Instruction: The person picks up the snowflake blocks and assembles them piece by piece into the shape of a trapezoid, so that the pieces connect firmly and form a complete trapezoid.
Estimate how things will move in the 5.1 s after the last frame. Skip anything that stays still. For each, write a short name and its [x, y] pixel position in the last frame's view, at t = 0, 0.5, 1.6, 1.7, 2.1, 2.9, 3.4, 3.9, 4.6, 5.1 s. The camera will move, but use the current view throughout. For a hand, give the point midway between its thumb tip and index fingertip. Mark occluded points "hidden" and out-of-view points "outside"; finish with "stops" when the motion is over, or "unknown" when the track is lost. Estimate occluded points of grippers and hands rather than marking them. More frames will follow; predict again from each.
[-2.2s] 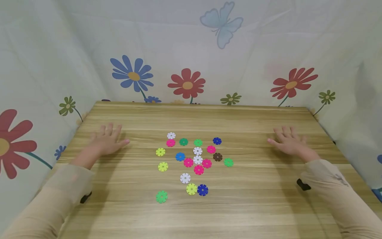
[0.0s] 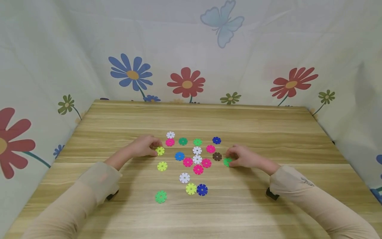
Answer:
yellow snowflake block: [160, 151] [159, 149] [182, 141] [185, 142] [191, 145] [191, 148] [191, 149] [192, 149] [187, 152] [181, 150]
green snowflake block: [228, 162] [228, 161] [207, 145] [205, 145] [200, 145] [198, 148] [198, 149] [199, 150] [195, 152] [189, 150]
left hand: [157, 151] [157, 149] [179, 142] [182, 143] [187, 146] [188, 148] [187, 150] [189, 149] [191, 151] [186, 149]
right hand: [223, 161] [224, 160] [203, 141] [202, 142] [198, 142] [196, 144] [196, 146] [196, 146] [200, 144] [205, 144]

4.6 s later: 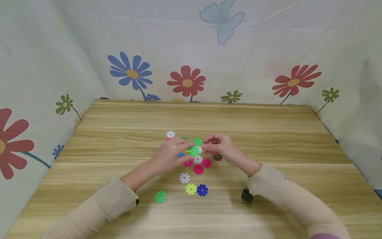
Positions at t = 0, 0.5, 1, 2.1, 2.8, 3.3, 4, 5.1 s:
pink snowflake block: [211, 150] [211, 150] [211, 149] [211, 150] [210, 145] [203, 147] [201, 150] [198, 150]
right hand: [200, 144] [205, 144] [205, 147] [206, 150] [205, 143] [198, 146] [197, 149] [195, 149]

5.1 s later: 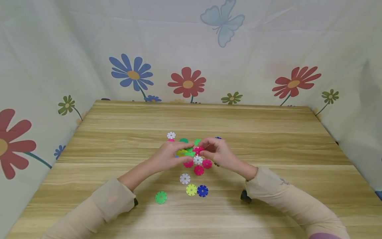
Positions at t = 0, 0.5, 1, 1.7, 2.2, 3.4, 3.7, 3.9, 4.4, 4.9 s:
yellow snowflake block: [181, 153] [173, 148] [171, 148] [171, 149] [171, 149] [172, 149] [172, 149] [173, 149] hidden hidden
green snowflake block: [190, 153] [181, 148] [180, 148] [180, 149] [180, 149] [180, 149] [181, 149] [182, 149] stops
pink snowflake block: [198, 150] [190, 146] [188, 146] [188, 147] [188, 147] [189, 147] [189, 148] [190, 148] [192, 147] [193, 147]
dark blue snowflake block: [218, 139] [218, 139] [218, 139] [217, 140] [218, 140] [219, 137] [216, 139] [212, 142] [205, 146] [203, 146]
left hand: [190, 151] [182, 148] [180, 148] [180, 148] [180, 148] [181, 148] [182, 148] stops
right hand: [195, 149] [207, 134] [212, 137] [213, 139] [213, 139] [215, 137] [212, 138] [208, 140] [200, 144] [199, 144]

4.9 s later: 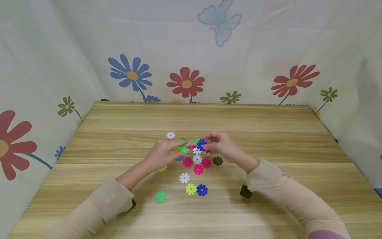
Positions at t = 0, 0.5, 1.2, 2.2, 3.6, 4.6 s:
dark blue snowflake block: [202, 145] [200, 147] [200, 149] [195, 147] hidden [194, 148]
right hand: [198, 143] [197, 145] [197, 146] [209, 146] [213, 161] [213, 157]

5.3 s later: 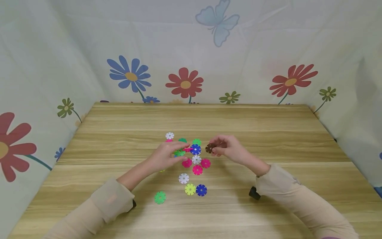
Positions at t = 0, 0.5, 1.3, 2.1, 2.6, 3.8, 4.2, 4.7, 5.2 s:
yellow snowflake block: hidden hidden hidden hidden [172, 164] [165, 172] [160, 172] [158, 170] [157, 170]
green snowflake block: [180, 154] [182, 155] [179, 155] [179, 154] [179, 162] [172, 168] [168, 166] [165, 164] [164, 164]
pink snowflake block: [187, 149] [190, 151] [187, 154] [186, 152] [186, 156] [179, 163] [174, 161] [171, 159] [170, 159]
dark blue snowflake block: [195, 149] [198, 151] [195, 155] [195, 152] [194, 154] [185, 155] [180, 153] [177, 152] [176, 151]
brown snowflake block: [210, 148] [207, 149] [204, 152] [203, 150] [200, 149] [190, 150] [184, 147] [181, 146] [179, 145]
left hand: [186, 151] [189, 152] [190, 154] [191, 152] [189, 146] [188, 152] [183, 148] [179, 147] [178, 145]
right hand: [207, 147] [203, 147] [200, 152] [199, 150] [197, 148] [196, 152] [199, 157] [199, 161] [200, 163]

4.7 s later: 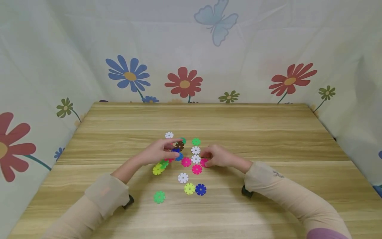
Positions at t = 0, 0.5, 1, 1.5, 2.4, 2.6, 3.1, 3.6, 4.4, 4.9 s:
yellow snowflake block: [158, 170] [156, 169] [158, 168] [163, 169] [163, 169] [164, 169] [164, 169] [163, 170] [165, 174] [151, 164]
pink snowflake block: [204, 163] [205, 163] [207, 161] [200, 151] [196, 148] [196, 147] [196, 147] [197, 148] [195, 147] [185, 145]
right hand: [198, 161] [200, 163] [201, 161] [197, 150] [194, 146] [194, 146] [194, 147] [194, 149] [192, 148] [193, 141]

